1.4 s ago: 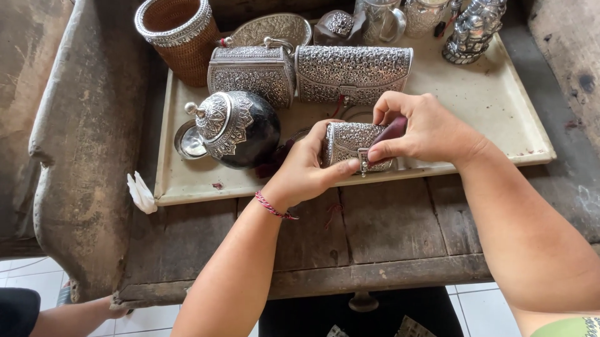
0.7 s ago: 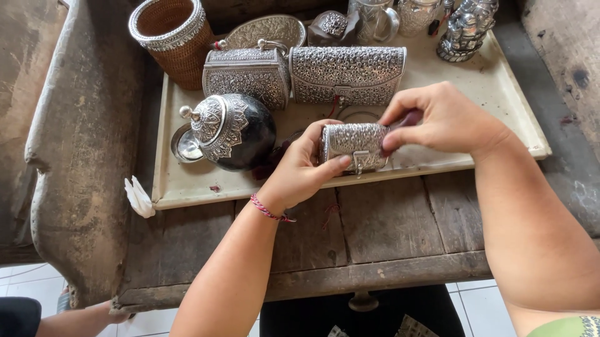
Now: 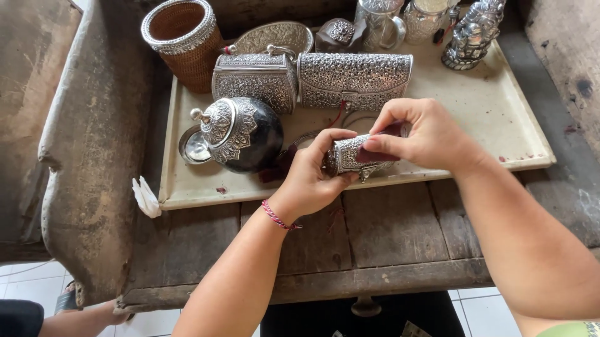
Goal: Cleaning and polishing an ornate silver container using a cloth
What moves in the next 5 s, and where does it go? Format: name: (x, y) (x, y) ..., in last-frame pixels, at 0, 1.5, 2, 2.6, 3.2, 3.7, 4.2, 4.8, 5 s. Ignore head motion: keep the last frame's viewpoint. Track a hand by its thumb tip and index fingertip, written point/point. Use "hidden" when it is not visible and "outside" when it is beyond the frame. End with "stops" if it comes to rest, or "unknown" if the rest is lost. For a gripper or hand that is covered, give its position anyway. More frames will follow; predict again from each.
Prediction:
small ornate silver clasp box: (361, 154) (334, 147) (337, 145) (344, 144) (353, 155) (358, 159) (362, 161) (364, 167) (365, 167)
maroon polishing cloth: (382, 144) (365, 187) (364, 157) (355, 145) (366, 145) (367, 142) (382, 144) (385, 154) (391, 155)
left hand: (357, 176)/(353, 136) (341, 153)/(315, 98) (339, 154)/(323, 103) (358, 173)/(333, 100) (361, 173)/(336, 106) (359, 172)/(332, 114) (359, 178)/(330, 111) (364, 183)/(367, 136) (361, 184)/(368, 137)
right hand: (364, 146)/(369, 136) (357, 168)/(370, 155) (363, 162)/(372, 159) (353, 139)/(346, 113) (354, 157)/(357, 126) (361, 142)/(356, 130) (367, 142)/(364, 133) (382, 158)/(374, 146) (388, 158)/(376, 146)

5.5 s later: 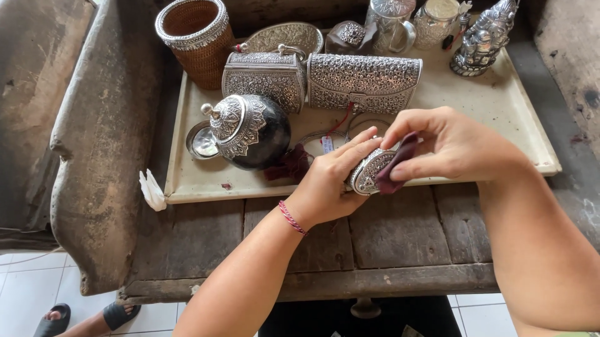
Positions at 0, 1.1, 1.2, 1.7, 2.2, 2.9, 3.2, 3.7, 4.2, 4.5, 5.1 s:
maroon polishing cloth: (397, 163) (398, 167) (395, 164) (402, 162) (403, 165) (393, 163) (400, 163) (390, 170) (374, 167) (385, 165) (392, 169)
right hand: (396, 178)/(385, 150) (395, 165)/(380, 152) (393, 163)/(381, 152) (403, 168)/(386, 154) (402, 175)/(386, 153) (382, 167)/(387, 156) (398, 169)/(390, 155) (378, 181)/(375, 155) (364, 173)/(375, 155) (372, 174)/(380, 153) (381, 183)/(381, 155)

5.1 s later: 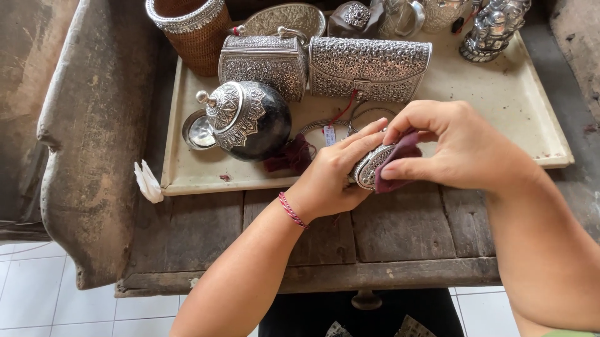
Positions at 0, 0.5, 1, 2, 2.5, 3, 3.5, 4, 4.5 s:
maroon polishing cloth: (397, 161) (403, 157) (409, 156) (404, 160) (403, 160) (392, 163) (402, 156) (407, 153) (398, 162)
right hand: (385, 175)/(386, 146) (395, 174)/(386, 144) (404, 168)/(391, 143) (398, 174)/(394, 148) (388, 175)/(382, 148) (378, 179)/(382, 152) (390, 163)/(395, 150) (398, 161)/(394, 147) (384, 185)/(387, 148)

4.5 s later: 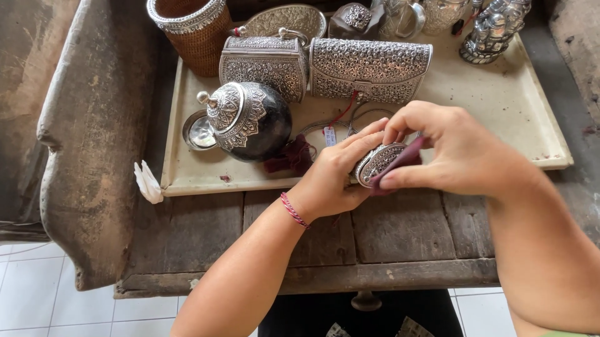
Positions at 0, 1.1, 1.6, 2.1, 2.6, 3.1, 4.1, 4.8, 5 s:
small ornate silver clasp box: (379, 164) (365, 154) (375, 160) (357, 158) (364, 167) (361, 167) (329, 140) (332, 141) (343, 140)
maroon polishing cloth: (398, 164) (387, 150) (381, 169) (404, 131) (393, 146) (401, 139) (351, 159) (359, 169) (349, 158)
left hand: (381, 185)/(389, 137) (381, 176)/(381, 124) (387, 188)/(382, 155) (381, 167)/(382, 138) (391, 186)/(381, 161) (379, 166)/(365, 168) (274, 117)/(340, 102) (292, 128)/(354, 107) (312, 133)/(346, 148)
right hand: (385, 187)/(388, 149) (391, 159)/(382, 132) (354, 182)/(362, 136) (387, 142)/(370, 113) (378, 162)/(362, 122) (380, 153)/(361, 122) (359, 161)/(352, 152) (357, 174)/(363, 92) (344, 165)/(362, 98)

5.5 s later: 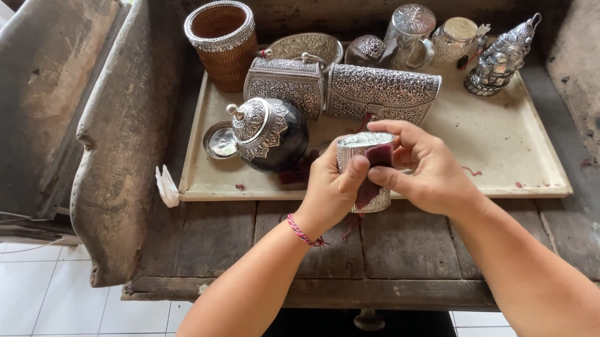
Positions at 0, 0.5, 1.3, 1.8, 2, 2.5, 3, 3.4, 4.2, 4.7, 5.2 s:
small ornate silver clasp box: (365, 170) (365, 176) (370, 187) (362, 181) (361, 182) (365, 184) (363, 186) (364, 195) (366, 197) (355, 179) (336, 164)
maroon polishing cloth: (375, 171) (399, 168) (398, 173) (378, 184) (384, 163) (382, 159) (378, 169) (389, 177) (400, 182) (404, 149) (358, 198)
left hand: (363, 158)/(367, 148) (341, 145)/(385, 144) (353, 142)/(387, 166) (343, 132)/(386, 151) (343, 133)/(380, 152) (348, 135)/(371, 166) (348, 137)/(381, 160) (355, 144)/(376, 181) (357, 138)/(394, 179) (334, 130)/(369, 146) (320, 153)/(340, 126)
right hand: (371, 174)/(369, 128) (396, 156)/(387, 139) (399, 168)/(385, 149) (378, 184)/(370, 140) (386, 160)/(372, 141) (385, 157)/(372, 140) (383, 168)/(374, 144) (393, 177)/(385, 162) (394, 179)/(364, 146) (406, 154)/(400, 156) (348, 187)/(363, 155)

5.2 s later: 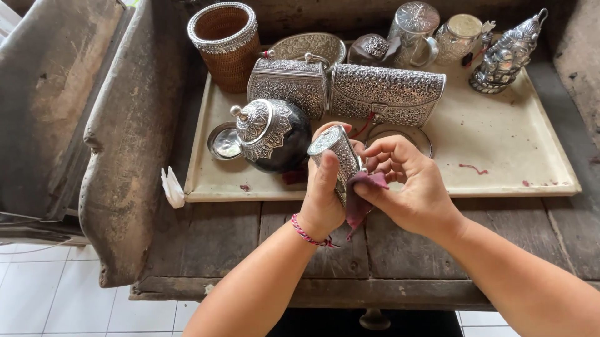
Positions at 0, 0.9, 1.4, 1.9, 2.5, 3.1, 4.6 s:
small ornate silver clasp box: (339, 164) (330, 162) (330, 160) (339, 162) (341, 164) (344, 169) (359, 183)
maroon polishing cloth: (362, 198) (356, 201) (359, 193) (363, 201) (375, 196) (363, 199) (375, 178)
left hand: (324, 153)/(343, 126) (324, 170)/(329, 126) (314, 162)/(328, 120) (336, 161)/(340, 119) (321, 149)/(344, 117) (319, 144)/(353, 124) (309, 138)/(381, 142)
right hand: (351, 186)/(366, 155) (354, 197)/(353, 151) (358, 196)/(356, 150) (358, 198)/(361, 145) (366, 188)/(366, 151) (367, 182)/(362, 177) (372, 179)/(376, 174)

